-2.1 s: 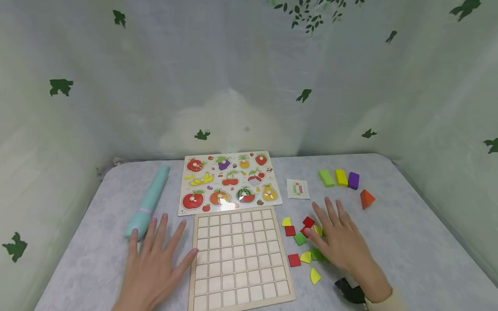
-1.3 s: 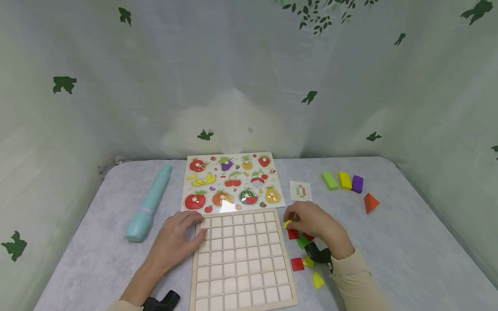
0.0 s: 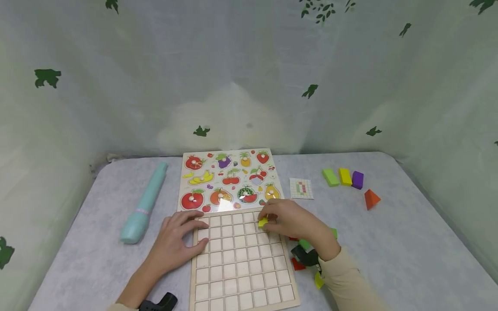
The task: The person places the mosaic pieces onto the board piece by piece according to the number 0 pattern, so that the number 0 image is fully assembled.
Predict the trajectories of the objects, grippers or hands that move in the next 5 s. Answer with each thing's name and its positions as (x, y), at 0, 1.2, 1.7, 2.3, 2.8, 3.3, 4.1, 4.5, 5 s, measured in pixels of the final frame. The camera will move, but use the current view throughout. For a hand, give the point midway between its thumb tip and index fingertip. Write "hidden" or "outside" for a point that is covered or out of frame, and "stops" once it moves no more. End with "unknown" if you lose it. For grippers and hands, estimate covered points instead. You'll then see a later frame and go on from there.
yellow quarter-circle tile: (263, 222) (228, 231) stops
red square tile: (313, 223) (313, 223) (313, 223) (313, 223) (311, 220) (291, 218) (243, 228) (238, 229) (239, 229)
right hand: (253, 226) (226, 230) (268, 227) (299, 220) (301, 223) (280, 219) (232, 229) (228, 231) (245, 224)

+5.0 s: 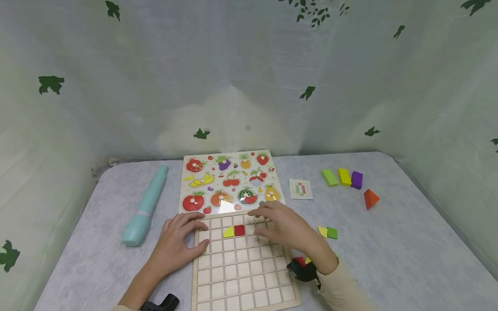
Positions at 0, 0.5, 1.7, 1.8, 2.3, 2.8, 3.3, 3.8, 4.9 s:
yellow quarter-circle tile: (323, 232) hidden (313, 223) (312, 221) (298, 216) (284, 218) (256, 226) (250, 229) (250, 229)
right hand: (245, 224) (280, 220) (304, 224) (303, 220) (292, 214) (274, 220) (246, 228) (240, 231) (285, 235)

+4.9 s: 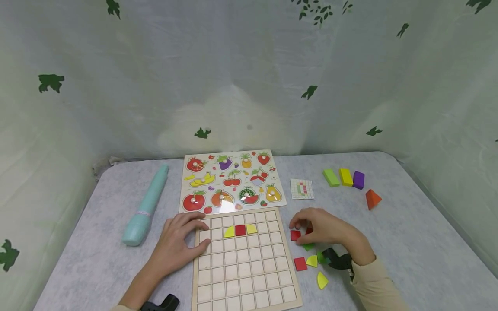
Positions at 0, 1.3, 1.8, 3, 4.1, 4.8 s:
red square tile: (296, 235) (256, 242) stops
red square tile: (309, 231) (309, 231) (309, 231) (311, 233) (282, 234) (257, 254)
right hand: (286, 236) (247, 243) (247, 245) (300, 232) (272, 237) (247, 254)

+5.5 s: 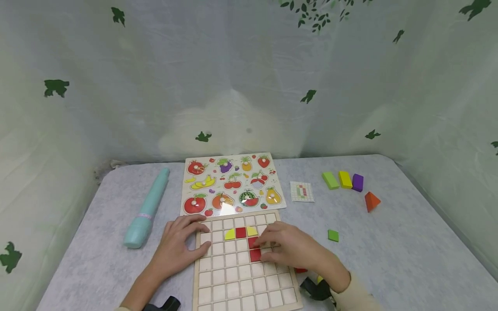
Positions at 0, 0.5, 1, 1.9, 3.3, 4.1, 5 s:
red square tile: (300, 270) (300, 270) (300, 265) (268, 267) (257, 269) stops
yellow quarter-circle tile: (312, 263) (312, 263) (312, 263) (312, 263) (312, 263) (312, 263) (297, 247)
right hand: (251, 253) (279, 256) (289, 269) (257, 268) (259, 263) (299, 234) (284, 245)

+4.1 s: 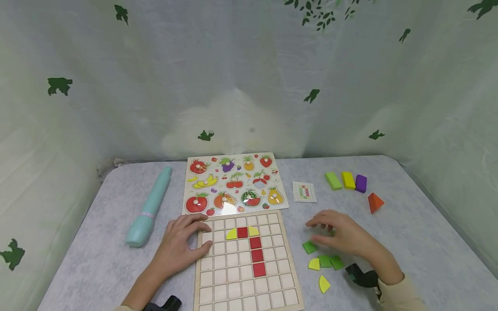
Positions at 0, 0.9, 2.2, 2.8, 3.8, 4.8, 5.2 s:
yellow quarter-circle tile: (314, 264) (299, 248) (296, 254) (272, 271) (260, 284) stops
right hand: (301, 234) (286, 246) (288, 255) (264, 273) (252, 285) (296, 245) (300, 244)

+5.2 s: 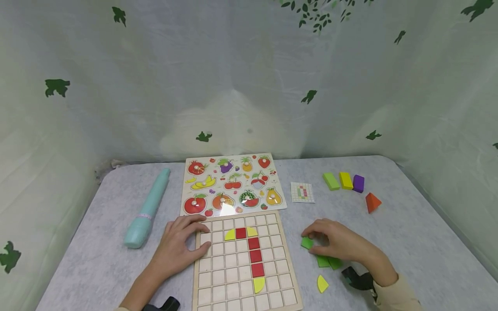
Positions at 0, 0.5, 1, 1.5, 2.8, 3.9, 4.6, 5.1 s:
green square tile: (307, 243) (288, 250) (258, 275) (247, 288) stops
yellow quarter-circle tile: (322, 284) (322, 284) (322, 284) (322, 284) hidden (322, 283) (307, 281) (273, 275)
right hand: (298, 244) (278, 251) (248, 275) (236, 288) (253, 271) (310, 281) (296, 286) (263, 279)

